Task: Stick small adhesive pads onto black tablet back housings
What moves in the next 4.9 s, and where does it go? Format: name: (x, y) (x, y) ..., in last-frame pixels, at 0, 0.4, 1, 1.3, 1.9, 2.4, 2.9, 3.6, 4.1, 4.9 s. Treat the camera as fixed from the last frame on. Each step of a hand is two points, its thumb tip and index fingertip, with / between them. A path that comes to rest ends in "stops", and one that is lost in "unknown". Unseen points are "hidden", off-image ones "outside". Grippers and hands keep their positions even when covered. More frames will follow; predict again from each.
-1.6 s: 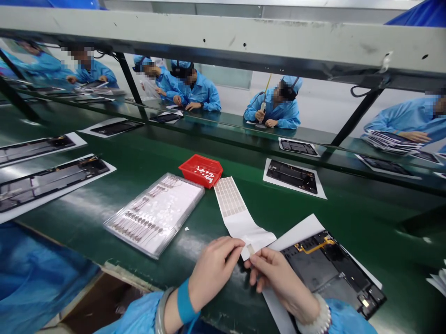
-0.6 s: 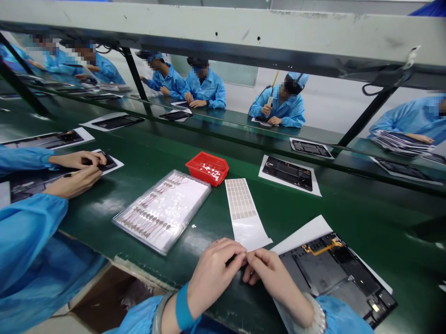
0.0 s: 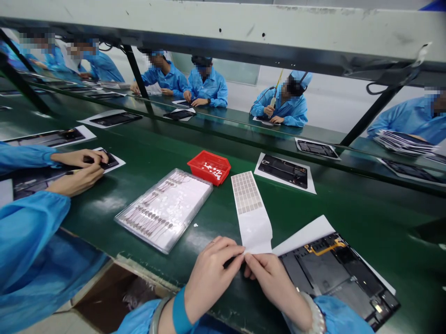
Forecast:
white sheet of adhesive pads: (252, 212) (260, 217) (259, 222) (257, 223) (257, 223) (257, 223) (252, 226) stops
small beige adhesive pad: (245, 252) (241, 256) (236, 256) (233, 256) (231, 259) (231, 257) (261, 268) (313, 286) (312, 275) (307, 279)
left hand: (240, 254)/(247, 255) (234, 258)/(243, 266) (232, 257)/(236, 270) (228, 258)/(234, 266) (224, 260)/(229, 269) (228, 256)/(230, 269) (225, 251)/(230, 250) (294, 285)/(298, 290) (302, 286)/(301, 300) (306, 282)/(299, 296)
right hand: (244, 252)/(247, 278) (241, 258)/(241, 281) (235, 256)/(240, 284) (234, 256)/(238, 285) (231, 259)/(237, 285) (232, 259)/(239, 286) (245, 273)/(241, 304) (315, 282)/(314, 296) (316, 274)/(320, 290) (310, 276)/(314, 293)

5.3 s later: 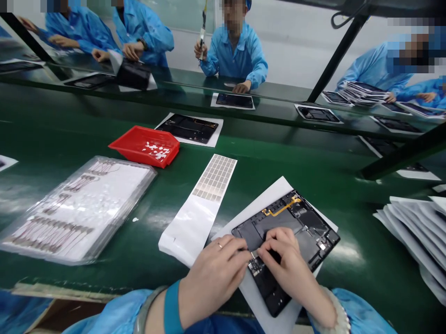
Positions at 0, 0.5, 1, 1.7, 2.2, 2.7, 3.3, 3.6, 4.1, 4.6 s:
left hand: (245, 260)/(252, 263) (243, 262)/(250, 262) (243, 262)/(249, 261) (242, 267)/(254, 256) (244, 264)/(254, 259) (246, 262)/(253, 259) (250, 266)/(254, 258) (252, 263)/(255, 254) stops
right hand: (260, 247)/(262, 258) (258, 248)/(260, 259) (259, 248)/(260, 259) (261, 248)/(262, 258) (280, 225)/(281, 236) (277, 226)/(281, 238) stops

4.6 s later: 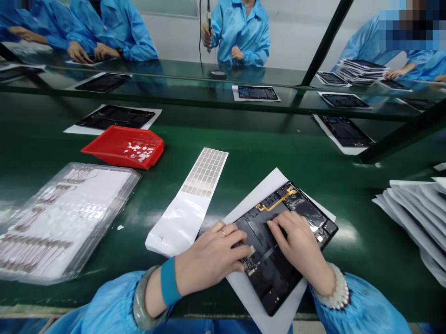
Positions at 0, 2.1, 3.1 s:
left hand: (244, 267)/(247, 252) (88, 167)/(86, 161) (12, 244)/(51, 228)
right hand: (270, 222)/(276, 233) (190, 225)/(208, 230) (0, 247)/(53, 243)

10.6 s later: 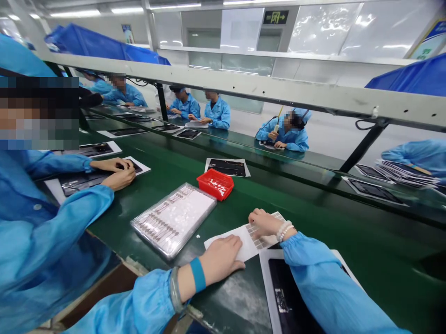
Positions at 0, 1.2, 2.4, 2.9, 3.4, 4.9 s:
white sheet of adhesive pads: (247, 238) (263, 221) (235, 255) (232, 258) (236, 258) (237, 254)
small beige adhesive pad: hidden hidden hidden (246, 234) (247, 234) (285, 291)
left hand: (241, 262)/(241, 249) (251, 217)/(257, 209) (246, 234)/(244, 234) (247, 236)/(245, 239) (246, 236)/(243, 240) (268, 289)/(279, 292)
right hand: (256, 239)/(250, 226) (260, 209)/(265, 212) (255, 235)/(254, 221) (249, 235)/(246, 235) (250, 236)/(249, 237) (290, 289)/(290, 301)

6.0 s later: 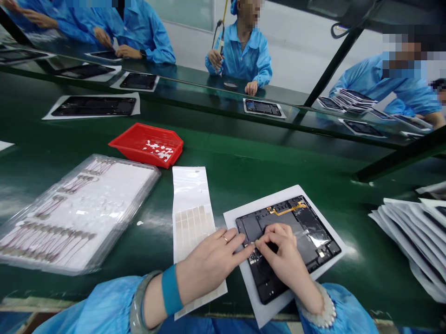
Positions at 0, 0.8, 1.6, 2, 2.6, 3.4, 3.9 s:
left hand: (236, 254)/(253, 245) (251, 262)/(253, 248) (254, 264)/(255, 248) (251, 260)/(256, 243) (252, 261)/(254, 248) (245, 269)/(245, 245) (78, 184)/(74, 179)
right hand: (258, 240)/(259, 251) (277, 225)/(273, 225) (276, 227)/(272, 226) (276, 227)/(272, 227) (276, 227)/(272, 227) (276, 235)/(274, 229) unknown

